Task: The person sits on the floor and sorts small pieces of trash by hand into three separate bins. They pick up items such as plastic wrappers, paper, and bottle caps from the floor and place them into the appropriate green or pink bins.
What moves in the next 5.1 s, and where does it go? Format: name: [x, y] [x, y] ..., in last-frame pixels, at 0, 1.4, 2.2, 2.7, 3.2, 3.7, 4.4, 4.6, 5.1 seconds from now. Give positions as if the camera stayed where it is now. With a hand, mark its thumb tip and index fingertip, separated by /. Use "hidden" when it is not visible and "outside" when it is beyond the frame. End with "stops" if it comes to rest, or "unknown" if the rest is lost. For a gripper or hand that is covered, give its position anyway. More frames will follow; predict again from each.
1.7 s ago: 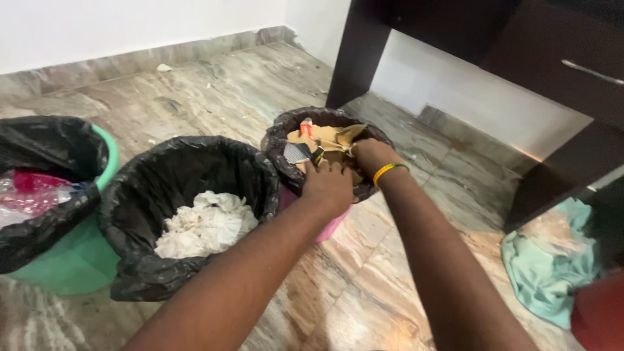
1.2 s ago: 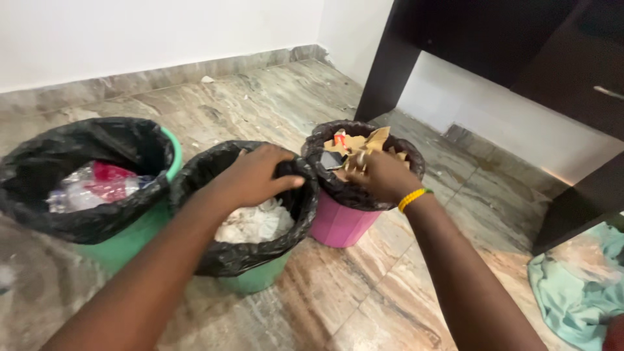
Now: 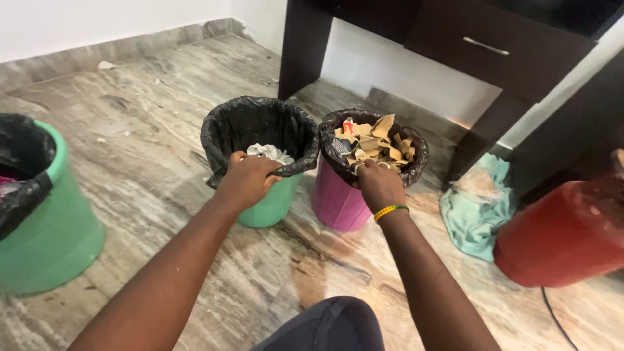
small green bin with white paper: [261, 161] [270, 160] [270, 160] [270, 160] [270, 160] [270, 160] [275, 161] [256, 168] [205, 177]
large green bin with plastic waste: [39, 205] [90, 157] [80, 146] stops
left hand: [281, 179]/[281, 167] [68, 210]/[21, 162] [179, 215]/[183, 194] [199, 203]/[202, 196] [175, 215]/[181, 214] [181, 155]/[188, 151] [257, 190]/[253, 175] [230, 197]/[230, 183] [137, 196]/[142, 181]
right hand: [353, 183]/[360, 174] [103, 173]/[99, 168] [218, 201]/[216, 184] [203, 204]/[205, 206] [183, 208]/[181, 206] [194, 156]/[196, 148] [269, 194]/[281, 184] [244, 197]/[256, 190] [137, 205]/[150, 185]

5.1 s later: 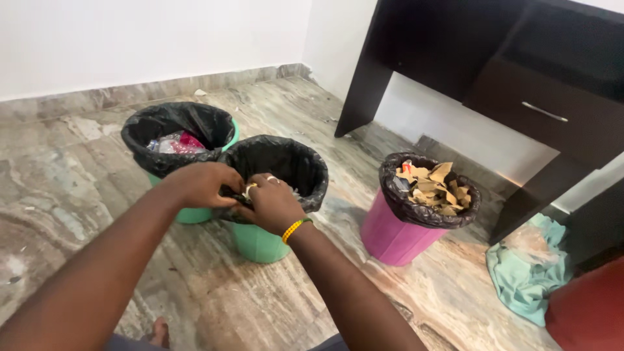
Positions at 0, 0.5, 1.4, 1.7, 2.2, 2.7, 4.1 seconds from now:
small white paper scrap: hidden hidden hidden hidden [26, 310] [88, 242] [145, 196]
left hand: [233, 202]/[237, 190] [124, 211]/[109, 208] outside outside [37, 314]/[40, 310] [105, 237]/[112, 237] [150, 206]/[155, 192]
right hand: [236, 209]/[246, 195] [114, 232]/[112, 215] [92, 280]/[92, 280] [90, 279]/[92, 281] [101, 293]/[81, 273] [106, 247]/[105, 233] [161, 193]/[160, 190]

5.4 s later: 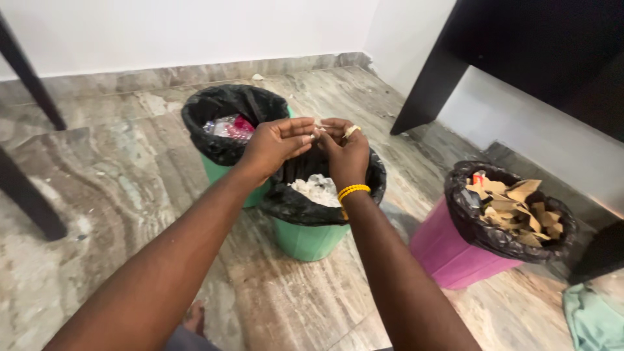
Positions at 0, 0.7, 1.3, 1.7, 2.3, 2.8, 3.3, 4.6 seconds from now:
large green bin with plastic waste: [234, 138] [234, 138] [234, 138] [234, 138] [234, 138] [234, 138] [243, 140] [183, 212]
left hand: [305, 137]/[310, 125] [324, 168]/[325, 166] [262, 153]/[256, 154] [160, 194]/[157, 198] [141, 220]/[140, 227] [179, 195]/[178, 197] [236, 153]/[244, 141] [124, 285]/[149, 263]
right hand: [318, 132]/[320, 127] [326, 174]/[331, 171] [259, 167]/[263, 162] [170, 221]/[158, 199] [162, 252]/[152, 233] [188, 219]/[192, 204] [275, 187]/[284, 146] [196, 264]/[182, 254]

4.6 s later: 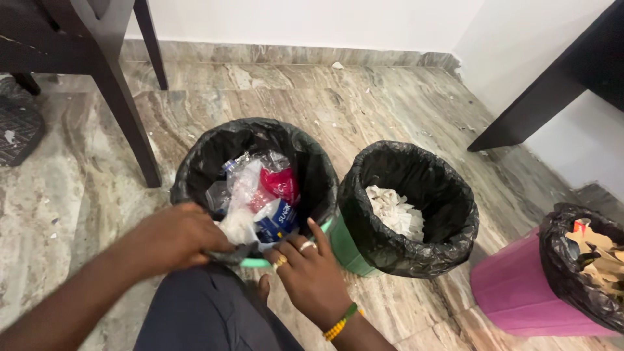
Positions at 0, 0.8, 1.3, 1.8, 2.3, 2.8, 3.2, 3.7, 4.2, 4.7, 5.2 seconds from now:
pink bin with cardboard scraps: [561, 278] [561, 278] [561, 278] [581, 286] [474, 243] [460, 223] [462, 223] [445, 227] [428, 206] [455, 246] [414, 196]
small green bin with white paper: [402, 210] [391, 233] [382, 234] [358, 185] [356, 163] [361, 156] stops
large green bin with plastic waste: [257, 195] [225, 195] [225, 195] [225, 195] [225, 195] [225, 195] [225, 195] [225, 195] [225, 195] [225, 195] hidden
left hand: [209, 264]/[233, 248] [342, 289]/[373, 259] [330, 261]/[351, 254] [318, 212]/[336, 202] [322, 174]/[332, 166] [425, 243]/[454, 197] [441, 243]/[471, 212] [449, 245]/[449, 234] [467, 205]/[463, 190] [551, 205]/[549, 196] [566, 248]/[571, 233]
right hand: [281, 265]/[270, 251] [380, 303]/[377, 296] [524, 280]/[559, 252] [561, 311]/[560, 290] [483, 290]/[483, 265] [467, 264]/[473, 243] [465, 253]/[465, 227] [473, 259]/[468, 243] [485, 258]/[492, 242] [559, 228]/[561, 206] [558, 250]/[577, 225]

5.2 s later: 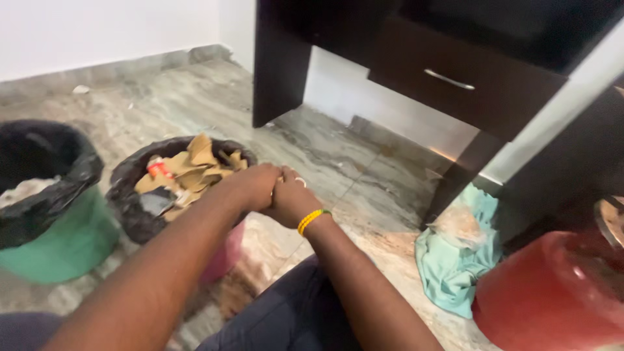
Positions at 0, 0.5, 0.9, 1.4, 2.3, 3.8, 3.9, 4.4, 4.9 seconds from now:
left hand: [266, 204]/[273, 187] [311, 209]/[318, 167] [327, 196]/[332, 160] [346, 190]/[358, 163] [345, 175]/[353, 162] [314, 194]/[313, 179] [319, 189]/[318, 180] [320, 192]/[321, 186] [306, 207]/[302, 196]
right hand: [258, 210]/[270, 178] [316, 213]/[320, 176] [368, 206]/[361, 166] [374, 194]/[379, 165] [375, 165]/[379, 165] [346, 191]/[346, 183] [369, 192]/[376, 184] [400, 196]/[412, 174] [367, 205]/[367, 199]

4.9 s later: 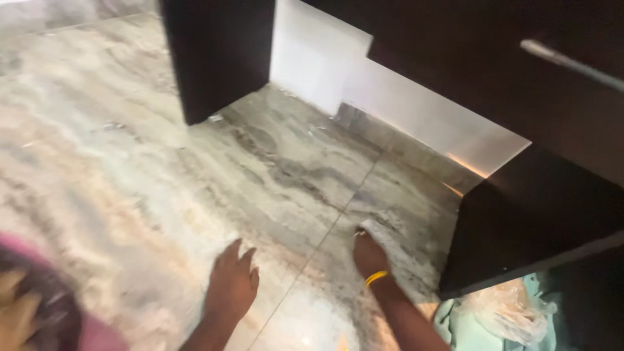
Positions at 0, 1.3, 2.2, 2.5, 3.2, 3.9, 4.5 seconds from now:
tiny white paper scrap: hidden hidden [183, 297] [133, 308] outside outside hidden
left hand: [256, 269]/[252, 247] [180, 337]/[186, 326] [166, 314]/[174, 303] outside/[82, 350] unknown
right hand: [358, 241]/[358, 230] [218, 308]/[229, 303] [182, 310]/[176, 297] [130, 325]/[124, 312] unknown

